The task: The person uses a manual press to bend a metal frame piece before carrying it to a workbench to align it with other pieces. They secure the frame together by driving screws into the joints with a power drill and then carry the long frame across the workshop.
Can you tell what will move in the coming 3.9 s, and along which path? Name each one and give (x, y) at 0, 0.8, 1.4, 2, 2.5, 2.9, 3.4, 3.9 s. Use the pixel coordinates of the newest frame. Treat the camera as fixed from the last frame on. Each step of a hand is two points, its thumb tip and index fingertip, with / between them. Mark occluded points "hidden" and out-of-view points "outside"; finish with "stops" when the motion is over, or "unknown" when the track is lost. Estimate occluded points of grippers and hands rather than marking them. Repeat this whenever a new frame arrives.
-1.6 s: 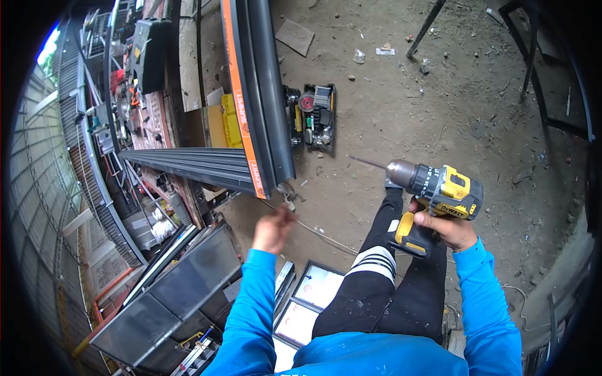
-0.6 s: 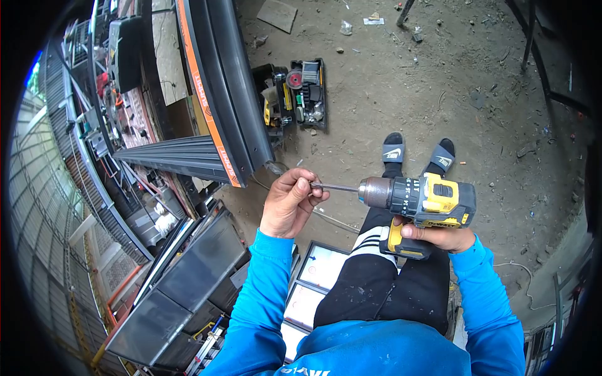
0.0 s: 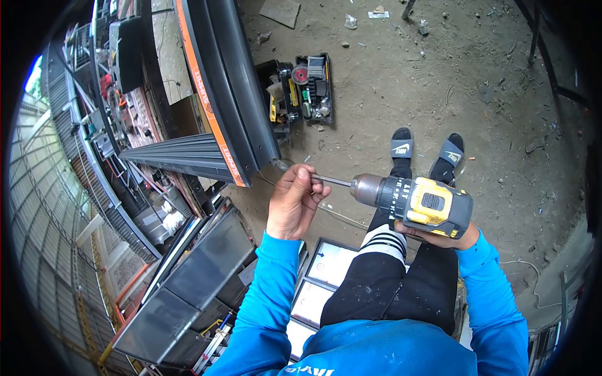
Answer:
yellow and black cordless drill: (420, 205) (389, 182) (383, 178) (384, 158) (377, 171) (375, 159) (375, 157) (484, 204)
black metal frame with orange tape: (224, 130) (227, 134) (226, 134) (228, 137) (227, 136) (226, 134) (243, 131) (217, 158)
small metal screw: (309, 175) (268, 148) (266, 149) (265, 147) hidden hidden hidden hidden
left hand: (304, 174)/(316, 168) (206, 151)/(221, 134) (215, 160)/(222, 136) (216, 159)/(225, 134) (216, 158)/(226, 133) (216, 158)/(225, 136) (217, 154)/(228, 135) (199, 175)/(229, 149)
right hand: (399, 236)/(401, 209) (364, 211)/(361, 190) (360, 207)/(359, 186) (372, 193)/(361, 165) (371, 197)/(354, 164) (376, 183)/(362, 157) (376, 183)/(359, 163) (464, 225)/(474, 197)

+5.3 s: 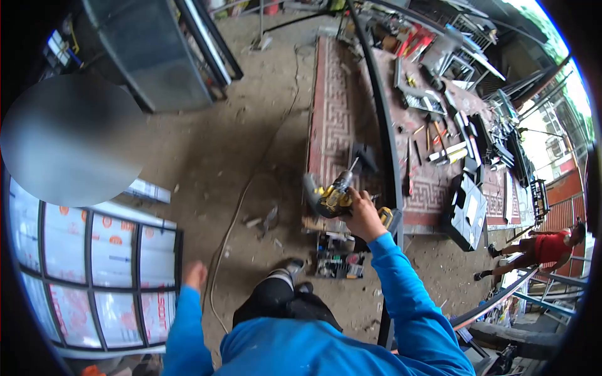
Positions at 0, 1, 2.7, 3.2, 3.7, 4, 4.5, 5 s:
yellow and black cordless drill: (344, 197) hidden hidden hidden (348, 126) stops
long black ribbed metal profile: hidden (193, 2) hidden outside outside outside (332, 71) (417, 95)
left hand: (200, 264)/(202, 266) (171, 73)/(172, 73) unknown
right hand: (344, 217)/(350, 188) (308, 77)/(310, 76) unknown

